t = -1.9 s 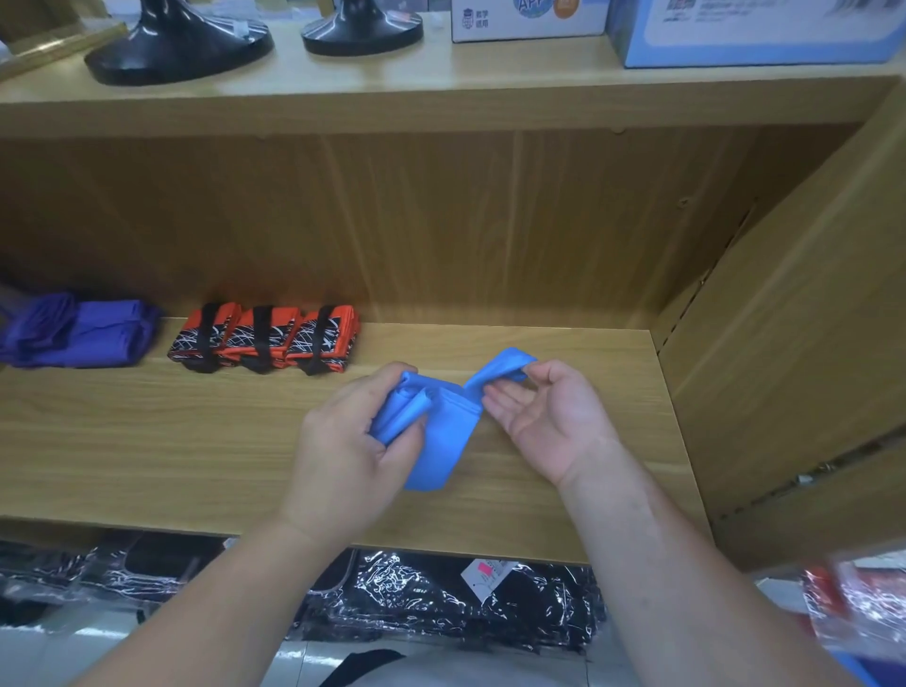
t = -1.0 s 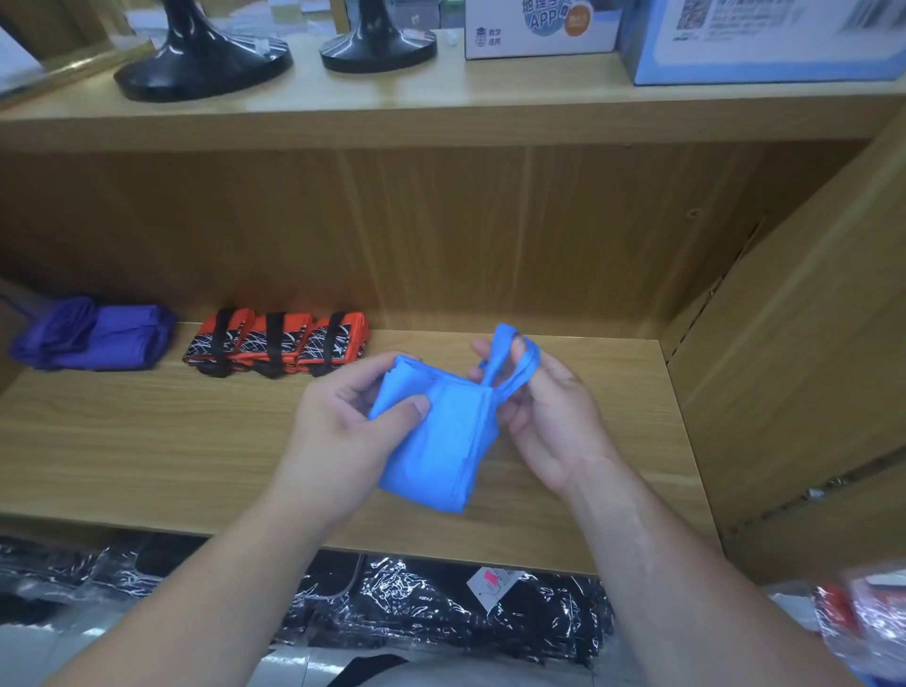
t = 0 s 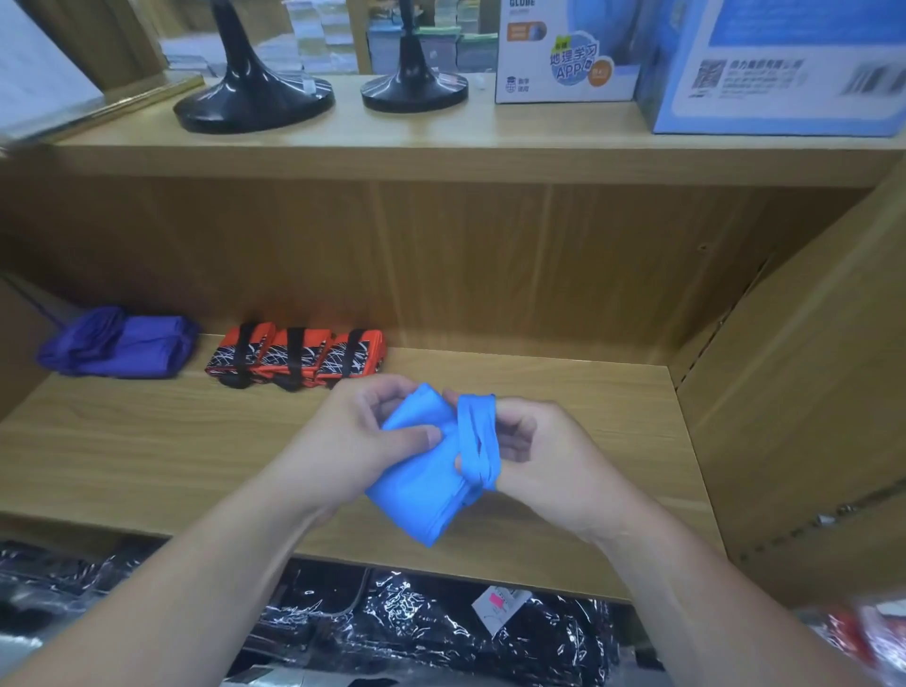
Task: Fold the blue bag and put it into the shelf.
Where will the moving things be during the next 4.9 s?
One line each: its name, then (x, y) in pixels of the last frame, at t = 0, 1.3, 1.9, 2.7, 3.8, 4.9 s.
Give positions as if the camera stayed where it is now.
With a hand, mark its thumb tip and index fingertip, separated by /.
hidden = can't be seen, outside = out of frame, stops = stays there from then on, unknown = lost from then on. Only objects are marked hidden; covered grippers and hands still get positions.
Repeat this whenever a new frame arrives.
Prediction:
light blue folded tote bag: (429, 467) (435, 490) (452, 508) (445, 489) (479, 448) (515, 363)
left hand: (438, 435)/(437, 413) (458, 442)/(439, 425) (482, 475)/(460, 457) (464, 438)/(477, 389) (497, 429)/(473, 406) (507, 399)/(512, 381)
right hand: (455, 465)/(446, 424) (463, 485)/(460, 401) (517, 448)/(476, 453) (484, 422)/(481, 418) (497, 402)/(505, 400) (534, 387)/(532, 368)

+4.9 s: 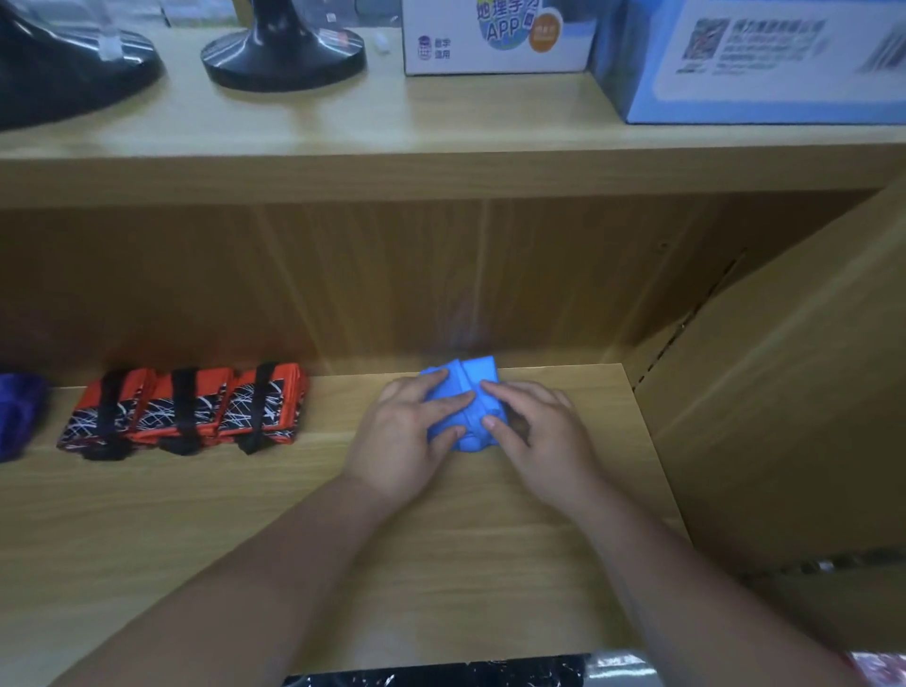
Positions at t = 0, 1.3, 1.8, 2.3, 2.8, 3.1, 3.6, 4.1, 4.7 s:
dark blue tote bag: hidden (887, 585) (887, 585) (887, 585) (887, 585) (888, 576) (845, 599) (891, 577) outside
left hand: (459, 432)/(462, 404) outside outside outside outside outside/(880, 595) (845, 627)/(816, 627) (876, 591)/(884, 606) outside
right hand: (488, 415)/(483, 387) outside outside outside outside outside (892, 539)/(875, 524) outside outside

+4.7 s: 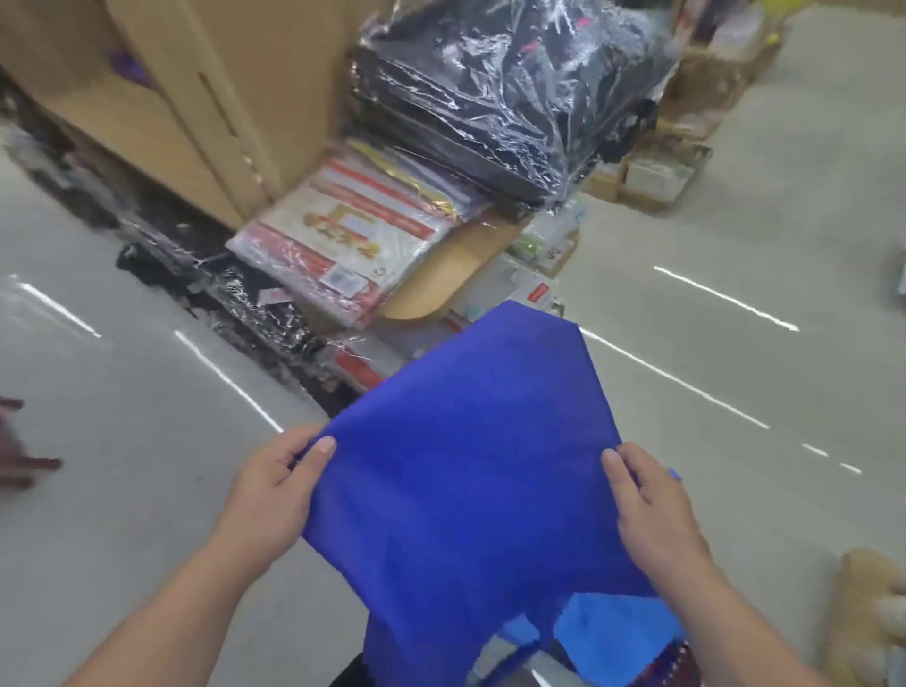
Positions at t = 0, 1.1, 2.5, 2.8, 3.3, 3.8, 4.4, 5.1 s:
dark blue tote bag: (474, 482) (102, 251) (126, 95) (119, 89) (157, 95) (158, 94) (170, 133) (180, 121)
left hand: (330, 436)/(352, 448) outside (34, 87)/(35, 78) (63, 114)/(68, 106) (85, 108)/(99, 117) (77, 107)/(72, 94) (103, 95)/(103, 90) (91, 62)/(91, 82)
right hand: (606, 452)/(619, 490) (133, 147)/(132, 162) (100, 51)/(106, 6) (60, 44)/(84, 35) (105, 106)/(150, 107) (134, 76)/(143, 67) (96, 64)/(183, 72) (189, 70)/(183, 61)

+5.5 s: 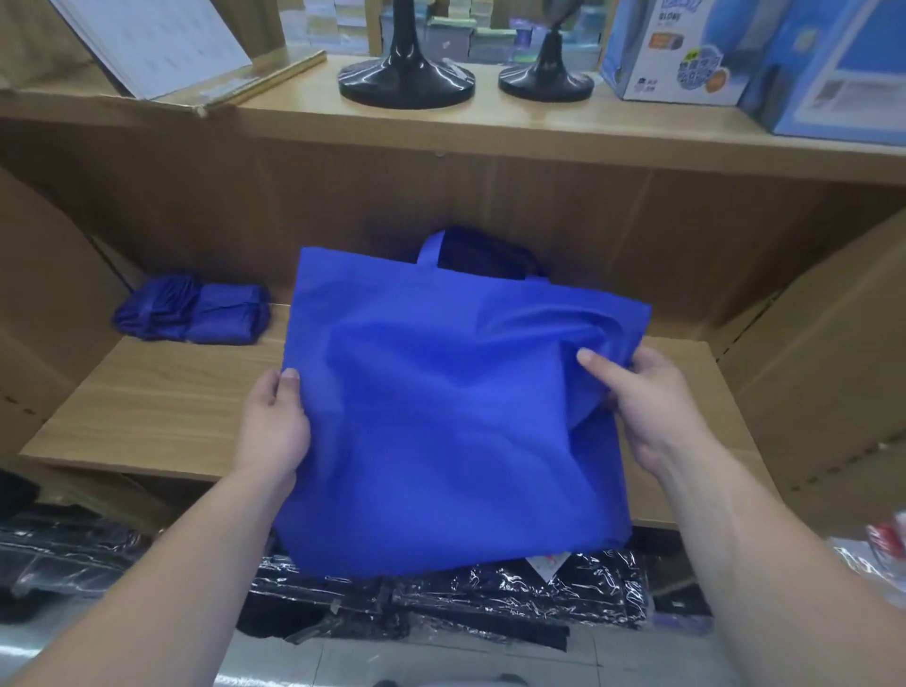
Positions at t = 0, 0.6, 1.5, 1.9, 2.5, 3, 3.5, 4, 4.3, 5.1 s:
dark blue tote bag: (456, 414) (468, 392) (449, 382) (465, 381) (481, 385) (488, 379) (517, 377) (523, 393) (523, 397) (518, 416)
left hand: (288, 369)/(305, 392) (307, 348)/(298, 348) (496, 467)/(451, 399) (524, 529)/(496, 414) (495, 514)/(466, 426) (447, 501)/(444, 453) (429, 482)/(419, 481) (451, 485)/(451, 469) (457, 558)/(454, 498) (450, 492)/(409, 442)
right hand: (579, 354)/(578, 343) (625, 331)/(622, 325) (586, 413)/(587, 403) (592, 423)/(612, 437) (624, 423)/(632, 430) (630, 421)/(633, 414) (665, 423)/(673, 426) (637, 489)/(640, 450) (646, 526)/(663, 511) (554, 469)/(561, 407)

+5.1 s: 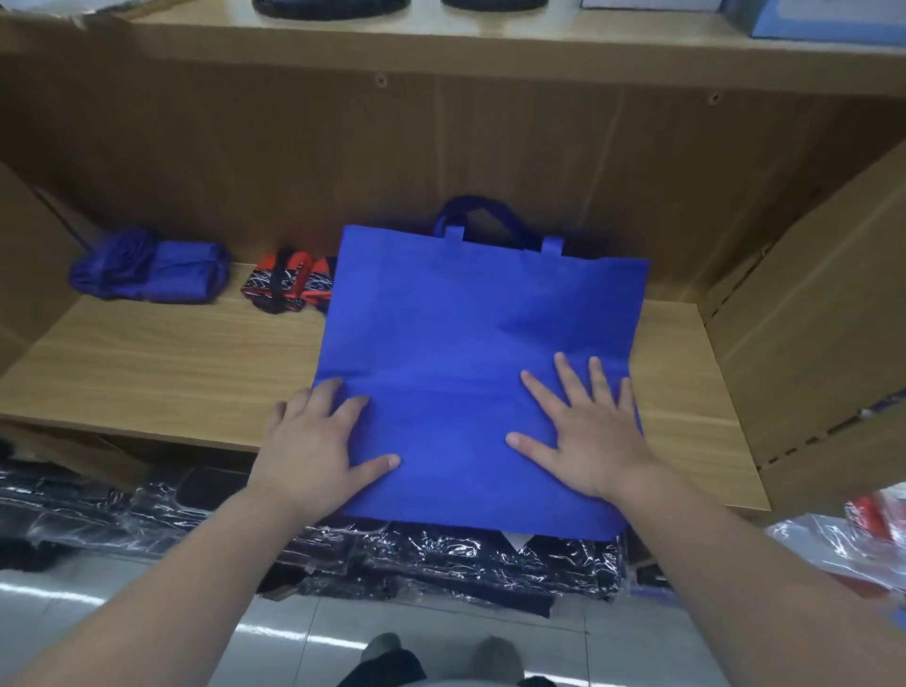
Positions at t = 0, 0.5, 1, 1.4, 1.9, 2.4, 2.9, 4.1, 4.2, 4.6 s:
dark blue tote bag: (474, 380) (458, 345) (458, 334) (470, 341) (480, 339) (477, 341) (479, 342) (472, 371) (471, 378) (466, 387)
left hand: (393, 456)/(361, 405) (378, 466)/(402, 426) (346, 402)/(345, 396) (357, 396)/(350, 394) (370, 384)/(353, 376) (350, 441)/(350, 402) (339, 396)/(333, 380) (331, 361)/(337, 338) (334, 371)/(341, 349) (325, 389)/(327, 369)
right hand: (509, 435)/(525, 371) (490, 472)/(510, 422) (566, 434)/(568, 444) (567, 432)/(582, 430) (577, 422)/(593, 415) (559, 468)/(582, 437) (602, 467)/(606, 430) (618, 403)/(632, 413) (612, 413)/(625, 414) (587, 435)/(588, 422)

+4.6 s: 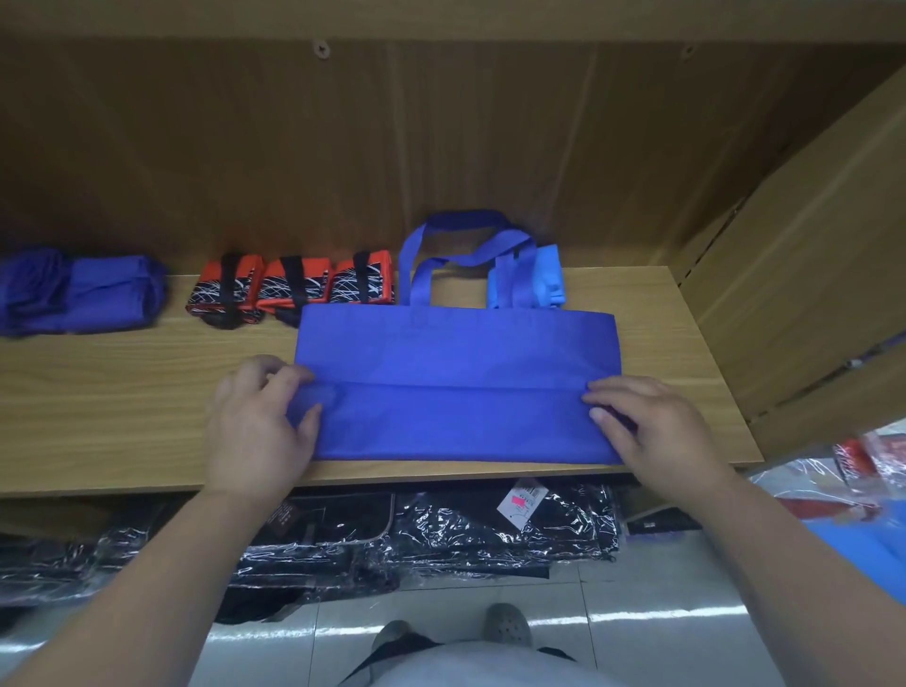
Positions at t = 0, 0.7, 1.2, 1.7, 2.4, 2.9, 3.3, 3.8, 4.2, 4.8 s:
dark blue tote bag: (459, 384) (458, 389) (462, 392) (462, 395) (454, 396) (378, 402) (334, 388) (408, 369) (424, 386) (430, 392)
left hand: (305, 407)/(304, 385) (310, 454)/(306, 422) (317, 392)/(302, 378) (340, 400)/(291, 366) (326, 387)/(319, 378) (236, 374)/(239, 372) (164, 328)/(174, 331) (453, 376)/(461, 343) (517, 431)/(486, 389) (492, 475)/(485, 421)
right hand: (587, 415)/(585, 401) (614, 428)/(614, 401) (607, 368)/(628, 336) (479, 425)/(482, 370) (418, 466)/(425, 385) (326, 484)/(355, 390) (444, 461)/(454, 420) (515, 414)/(499, 365) (513, 380)/(492, 347) (505, 429)/(483, 408)

